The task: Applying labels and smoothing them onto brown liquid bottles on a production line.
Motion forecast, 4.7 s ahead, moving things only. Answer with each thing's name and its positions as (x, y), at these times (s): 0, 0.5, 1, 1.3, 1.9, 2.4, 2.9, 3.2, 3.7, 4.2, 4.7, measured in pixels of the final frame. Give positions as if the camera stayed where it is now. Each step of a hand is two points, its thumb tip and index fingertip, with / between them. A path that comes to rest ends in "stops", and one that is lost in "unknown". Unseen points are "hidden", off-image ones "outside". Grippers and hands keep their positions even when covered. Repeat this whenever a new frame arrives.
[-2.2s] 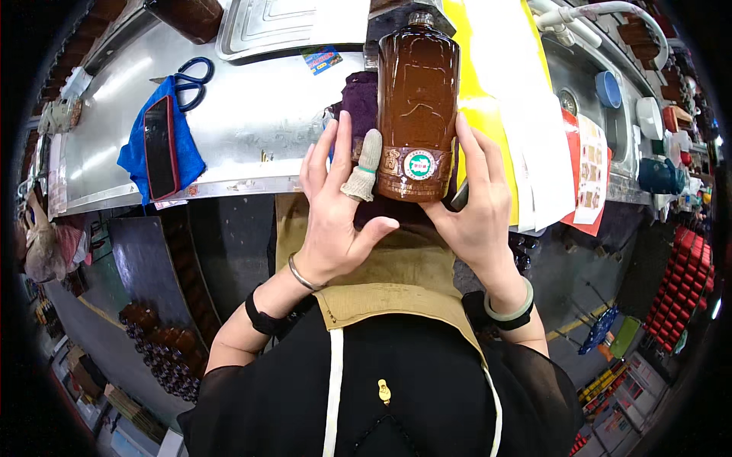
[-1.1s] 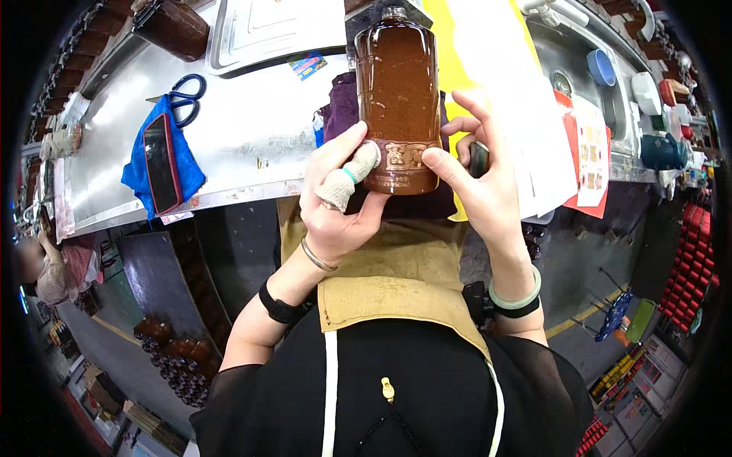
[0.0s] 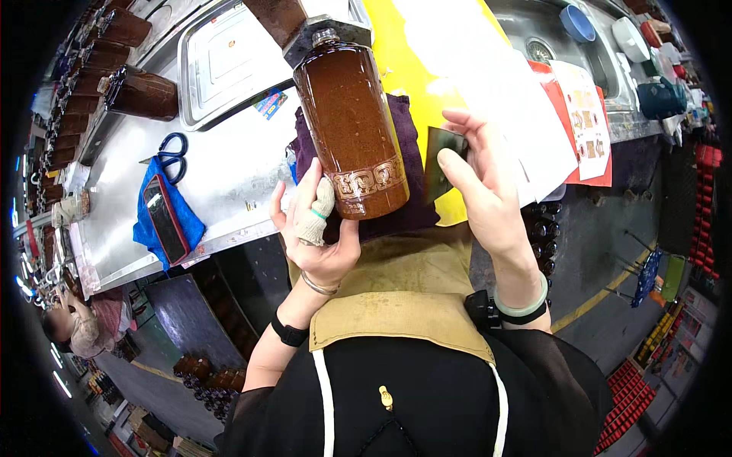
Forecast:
dark green scraper card: (444, 160) (440, 158) (437, 144) (393, 200) (399, 209) (416, 206) (440, 170) (440, 171) (392, 231) (402, 197) (448, 175)
left hand: (345, 208)/(327, 175) (361, 211)/(330, 173) (378, 209)/(314, 136) (362, 199)/(324, 143) (356, 200)/(319, 147) (357, 220)/(340, 192) (349, 195)/(311, 140) (338, 189)/(314, 137) (352, 202)/(320, 146) (392, 217)/(314, 140) (382, 202)/(309, 136)
right hand: (440, 153)/(446, 109) (439, 143)/(435, 126) (442, 149)/(444, 112) (413, 244)/(387, 231) (420, 243)/(396, 235) (436, 230)/(420, 225) (389, 185)/(406, 147) (393, 189)/(403, 143) (414, 246)/(402, 243) (416, 233)/(398, 214) (454, 165)/(460, 131)

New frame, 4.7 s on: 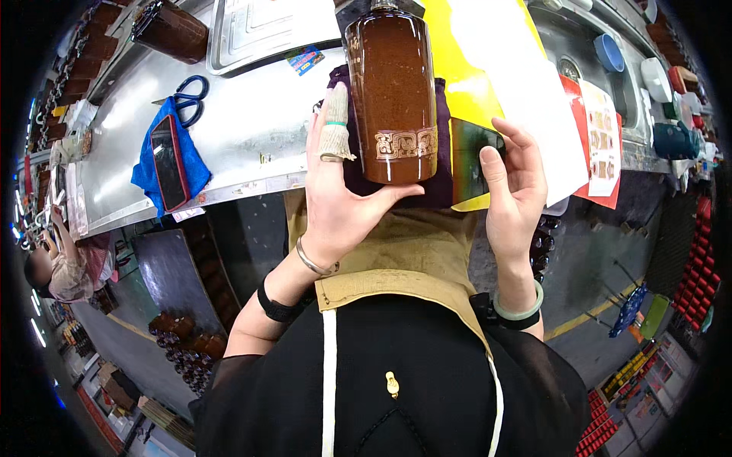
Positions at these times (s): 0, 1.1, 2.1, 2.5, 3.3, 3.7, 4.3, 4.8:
dark green scraper card: (475, 160) (384, 112) (491, 79) (408, 100) (385, 165) (383, 174) (383, 203) (429, 113)
left hand: (405, 174)/(347, 94) (401, 172)/(339, 103) (391, 169)/(414, 139) (394, 165)/(349, 102) (393, 165)/(349, 99) (388, 173)/(350, 105) stops
right hand: (483, 152)/(493, 121) (412, 147)/(392, 113) (483, 81)/(495, 57) (427, 103)/(422, 81) (408, 193)/(392, 185) (413, 162)/(404, 154) (404, 218)/(391, 212) (440, 138)/(432, 122)

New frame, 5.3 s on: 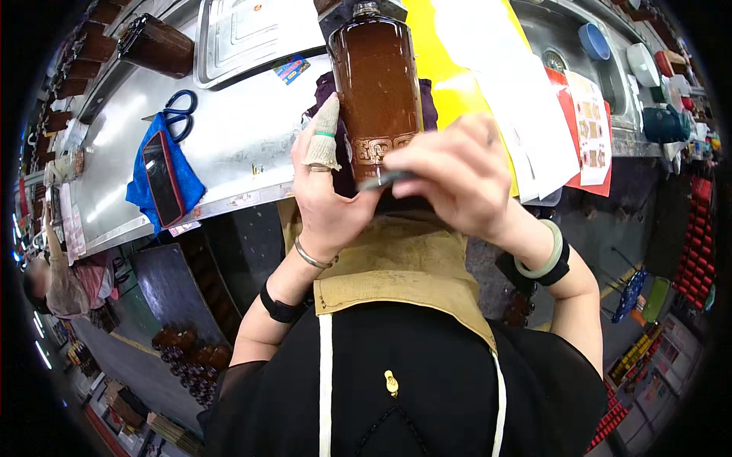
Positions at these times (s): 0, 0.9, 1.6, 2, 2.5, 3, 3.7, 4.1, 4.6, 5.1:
dark green scraper card: (387, 181) (382, 195) (474, 133) (423, 177) (452, 156) (404, 202) (410, 159) (385, 162) (402, 129) outside
left hand: (375, 167)/(339, 106) (367, 176)/(347, 110) (371, 173)/(396, 137) (364, 184)/(360, 163) (365, 179)/(362, 157) (372, 173)/(354, 123) (380, 172)/(354, 117) (385, 171)/(347, 117) (367, 177)/(344, 115) (373, 174)/(343, 107)
right hand: (401, 182)/(393, 162) (402, 198)/(399, 182) (486, 115)/(487, 104) (427, 161)/(436, 141) (458, 139)/(461, 126) (438, 200)/(418, 203) (430, 199)/(401, 191) (415, 195)/(388, 174) (424, 138)/(409, 121) outside

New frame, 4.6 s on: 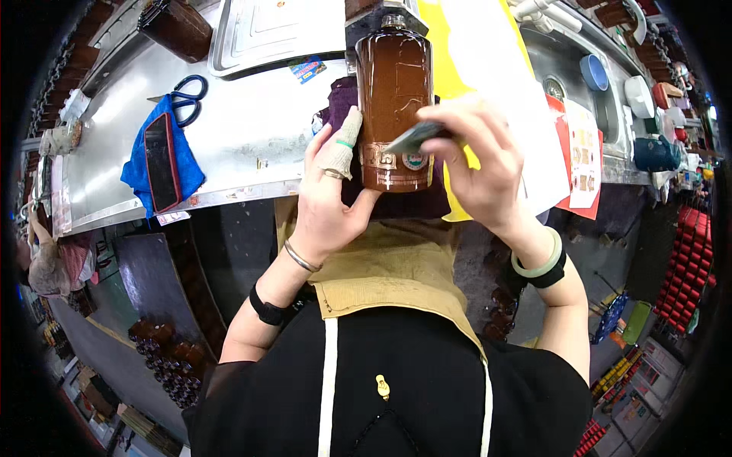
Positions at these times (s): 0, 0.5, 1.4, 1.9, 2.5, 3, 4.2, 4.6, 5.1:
dark green scraper card: (414, 138) (498, 22) (467, 13) hidden hidden hidden (465, 52) (457, 56) (440, 56)
label decal with gold characters: hidden hidden hidden (581, 158) (568, 127) (541, 84) (402, 91) (401, 97) (387, 97)
left hand: (371, 183)/(358, 119) (376, 180)/(358, 112) (386, 197)/(362, 119) (375, 188)/(355, 121) (368, 186)/(352, 119) (374, 179)/(349, 113) (405, 115)/(370, 75) (409, 124)/(362, 74) (390, 126)/(354, 80)
right hand: (433, 149)/(423, 132) (487, 20)/(500, 4) (467, 21)/(453, 14) (589, 153)/(590, 146) (573, 116)/(578, 114) (543, 70)/(551, 68) (409, 38)/(424, 42) (396, 52)/(419, 45) (385, 51)/(413, 49)

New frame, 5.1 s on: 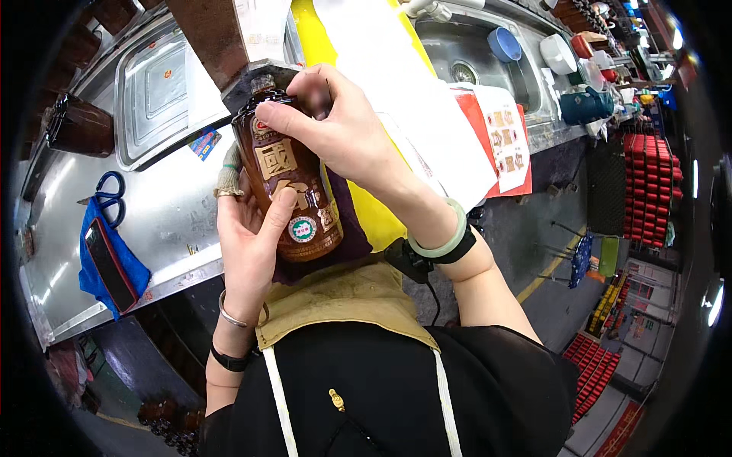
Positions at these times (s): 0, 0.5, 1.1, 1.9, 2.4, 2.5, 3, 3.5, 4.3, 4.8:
dark green scraper card: (319, 101) (340, 126) (342, 140) (352, 149) (354, 147) (354, 146) (355, 145) (353, 146) (307, 72) (287, 63)
label decal with gold characters: (278, 161) (276, 164) (274, 165) (293, 162) stops
left hand: (288, 191)/(245, 148) (251, 162)/(238, 128) (252, 165)/(240, 132) (272, 160)/(248, 127) (274, 164)/(248, 127) (275, 163)/(247, 127) (274, 164)/(246, 128) (276, 164)/(246, 126) (303, 170)/(253, 129) (312, 184)/(251, 136)
right hand: (260, 118)/(293, 99) (283, 128)/(297, 97) (281, 151)/(301, 97) (292, 158)/(311, 99) (297, 157)/(313, 99) unknown

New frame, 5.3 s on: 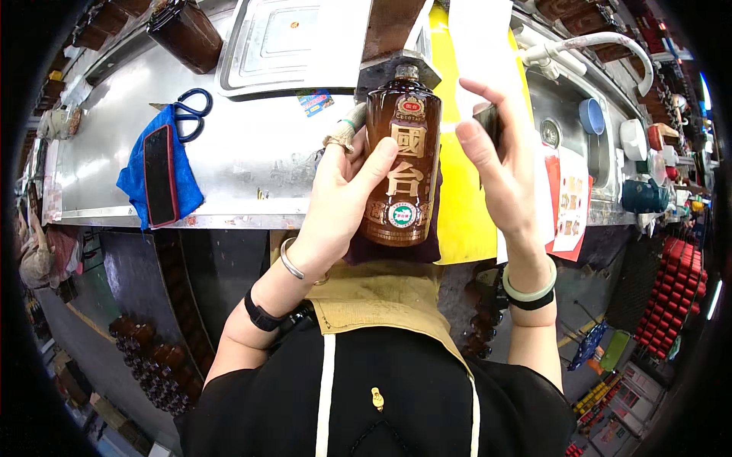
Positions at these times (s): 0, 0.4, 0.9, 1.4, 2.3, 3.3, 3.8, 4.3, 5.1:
dark green scraper card: (487, 123) (459, 156) (462, 156) (460, 156) (463, 155) (483, 123) (472, 84) (449, 46) (461, 119)
left hand: (397, 145)/(373, 108) (398, 142)/(376, 109) (398, 143)/(376, 109) (404, 136)/(388, 112) (395, 139)/(381, 111) (409, 154)/(382, 115) (410, 155)/(382, 115) (412, 155)/(385, 117) (400, 106)/(389, 90)
right hand: (453, 124)/(465, 91) (418, 139)/(435, 110) (420, 140)/(435, 111) (413, 139)/(433, 111) (417, 141)/(434, 111) (432, 115)/(457, 77) (438, 73)/(462, 43) (470, 49)/(445, 21) (421, 108)/(428, 93)

